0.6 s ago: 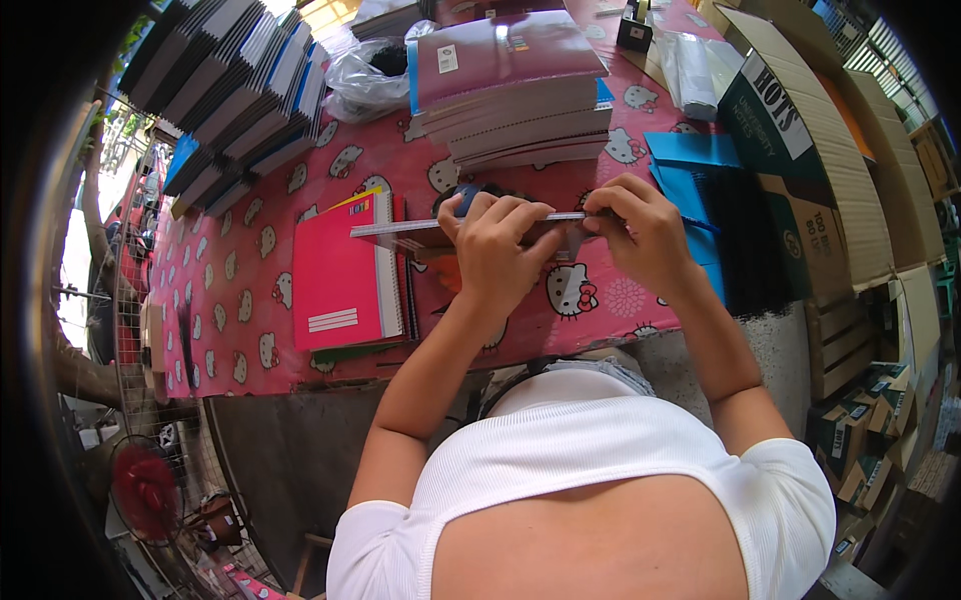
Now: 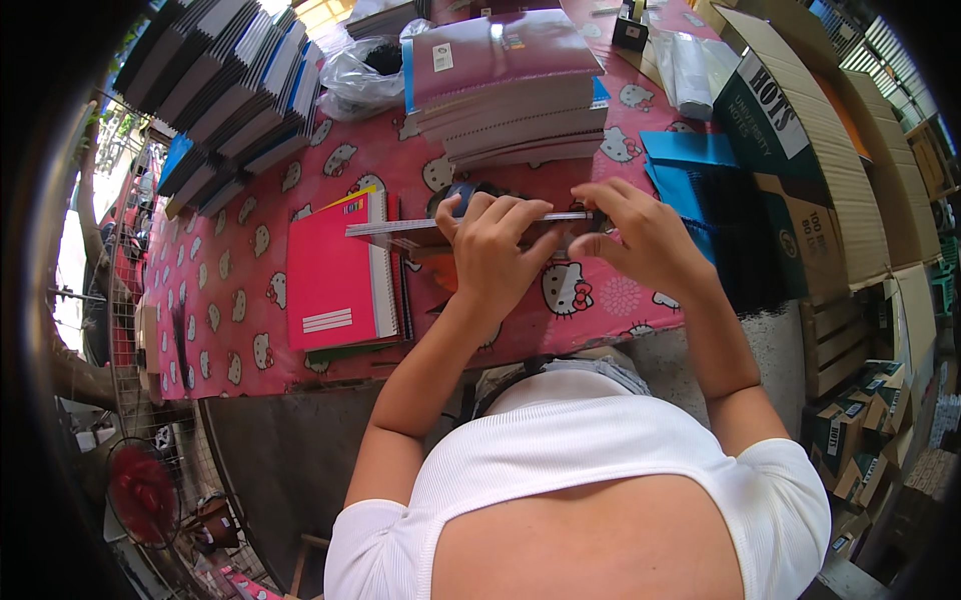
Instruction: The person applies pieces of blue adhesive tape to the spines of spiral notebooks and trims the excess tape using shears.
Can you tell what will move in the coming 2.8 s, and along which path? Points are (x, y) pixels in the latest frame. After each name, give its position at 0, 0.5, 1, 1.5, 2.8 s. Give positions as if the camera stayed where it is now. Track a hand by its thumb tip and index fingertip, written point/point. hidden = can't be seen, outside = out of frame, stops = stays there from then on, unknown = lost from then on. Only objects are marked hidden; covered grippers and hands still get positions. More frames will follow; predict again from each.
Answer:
red-orange spiral notebook: (466, 229) (466, 231) (464, 264) (468, 241) (485, 222)
blue-strapped slipper: (475, 198) (475, 198) (475, 198) (493, 192) (563, 150)
left hand: (556, 230)/(547, 210) (554, 235)/(542, 219) (554, 287)/(540, 248) (542, 245)/(520, 220) (483, 231)/(455, 218)
right hand: (585, 219)/(591, 202) (576, 224)/(580, 203) (576, 248)/(596, 240) (515, 211)/(518, 186) (558, 200)/(528, 153)

